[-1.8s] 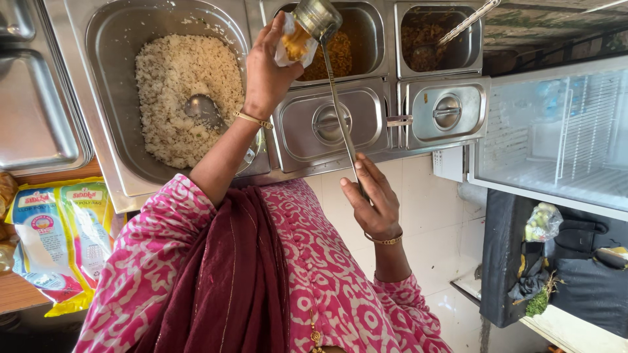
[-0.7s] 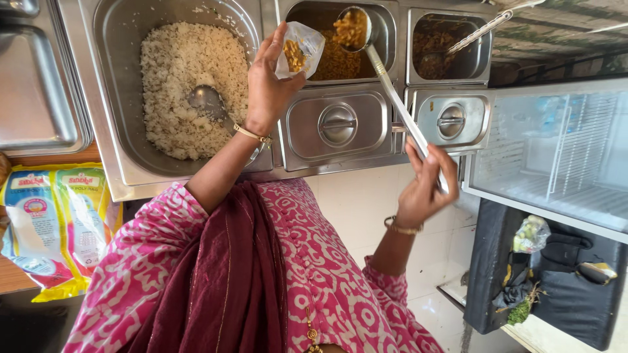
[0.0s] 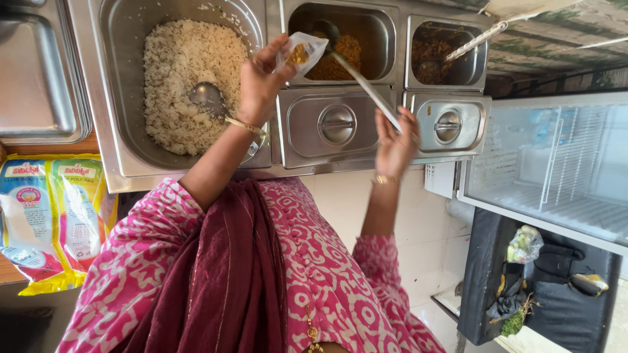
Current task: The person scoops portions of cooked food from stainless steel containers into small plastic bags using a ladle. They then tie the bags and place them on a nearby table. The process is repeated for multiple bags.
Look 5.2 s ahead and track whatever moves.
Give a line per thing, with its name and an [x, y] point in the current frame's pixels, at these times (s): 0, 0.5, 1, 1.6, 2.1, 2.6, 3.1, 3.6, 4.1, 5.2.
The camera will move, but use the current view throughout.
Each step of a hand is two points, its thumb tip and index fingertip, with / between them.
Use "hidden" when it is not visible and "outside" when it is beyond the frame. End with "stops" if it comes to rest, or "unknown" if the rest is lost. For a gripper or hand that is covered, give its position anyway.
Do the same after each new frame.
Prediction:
long steel ladle: [358, 78] [357, 64] stops
small clear plastic bag: [301, 54] [298, 83] [281, 114] [231, 136] [110, 130] [72, 202] outside outside [5, 273] hidden
left hand: [295, 67]/[285, 38] [276, 89]/[282, 85] [312, 125]/[304, 104] [236, 147]/[229, 147] [115, 149]/[76, 151] [61, 205]/[3, 204] outside outside [5, 262]/outside [35, 262]/[18, 258]
right hand: [405, 117]/[403, 111] [313, 78]/[315, 67] [287, 112]/[287, 103] [244, 134]/[242, 124] [164, 146]/[163, 135] [62, 172]/[38, 169] outside outside outside [41, 240]/outside

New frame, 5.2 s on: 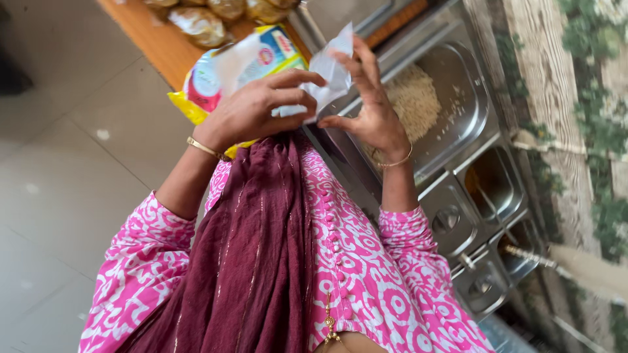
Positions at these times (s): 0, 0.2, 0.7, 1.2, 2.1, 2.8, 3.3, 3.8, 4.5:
long steel ladle: [488, 204] [488, 204] [488, 204] [488, 204] [488, 204] [488, 204] [488, 204] [463, 183] [453, 177]
small clear plastic bag: [324, 76] [364, 112] [433, 147] [466, 191] [481, 192] [463, 204] [492, 220] [502, 154] [481, 162]
left hand: [300, 122]/[304, 112] [347, 129]/[356, 65] [418, 165]/[406, 152] [459, 204]/[443, 196] [450, 207]/[472, 202] [450, 205]/[459, 193] [471, 206]/[491, 212] [475, 159]/[505, 156] [461, 173]/[495, 159]
right hand: [325, 118]/[339, 65] [379, 132]/[384, 114] [463, 170]/[493, 158] [473, 203]/[490, 206] [464, 212]/[470, 209] [469, 222]/[480, 225] [469, 213]/[485, 213] [502, 226]/[507, 231] [460, 196]/[461, 190]

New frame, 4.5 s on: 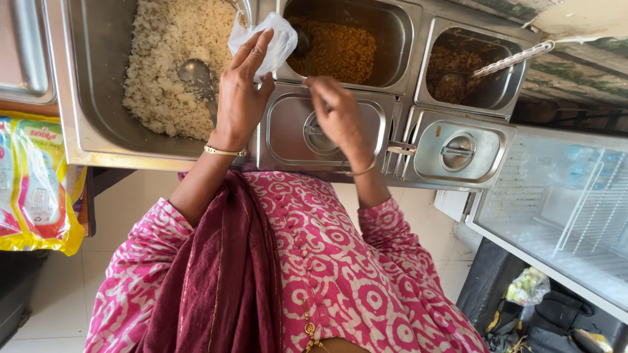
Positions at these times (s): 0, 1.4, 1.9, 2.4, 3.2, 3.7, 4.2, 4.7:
long steel ladle: [302, 71] [370, 101] [388, 75] [375, 66] stops
small clear plastic bag: [265, 44] [322, 27] [324, 50] [320, 124] [315, 158] [319, 135] [219, 144] [110, 148]
left hand: [266, 75]/[268, 27] [328, 59]/outside [327, 75]/[319, 20] [293, 115]/[299, 94] [330, 167]/[342, 109] [297, 154]/[305, 79] [194, 137]/[109, 74] [141, 169]/[77, 146]
right hand: [312, 91]/[307, 84] [379, 186]/[369, 181] [432, 96]/[433, 90] [352, 119]/[352, 108] [317, 152]/[322, 142] [325, 138]/[329, 124] [226, 124]/[222, 117] [141, 148]/[135, 138]

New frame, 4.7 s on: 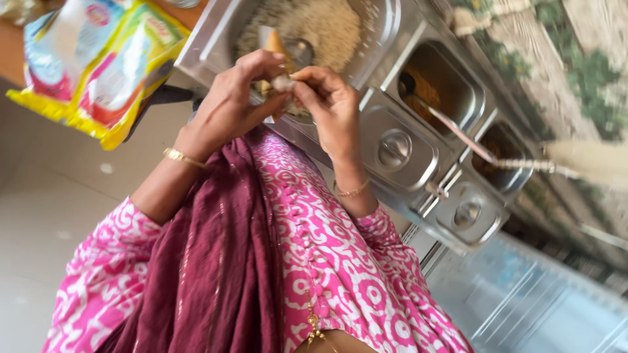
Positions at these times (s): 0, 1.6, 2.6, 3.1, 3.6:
steel container lid: [467, 213] [467, 213] [498, 167] [446, 95] [395, 169]
left hand: [279, 101]/[268, 54] [173, 11]/outside [203, 82]/[185, 74] [243, 133]/[281, 98] [121, 240]/[144, 197]
right hand: [299, 84]/[298, 74] [358, 114]/[363, 104] [496, 168]/[502, 158] [436, 91]/[451, 70] [193, 219]/[179, 205]

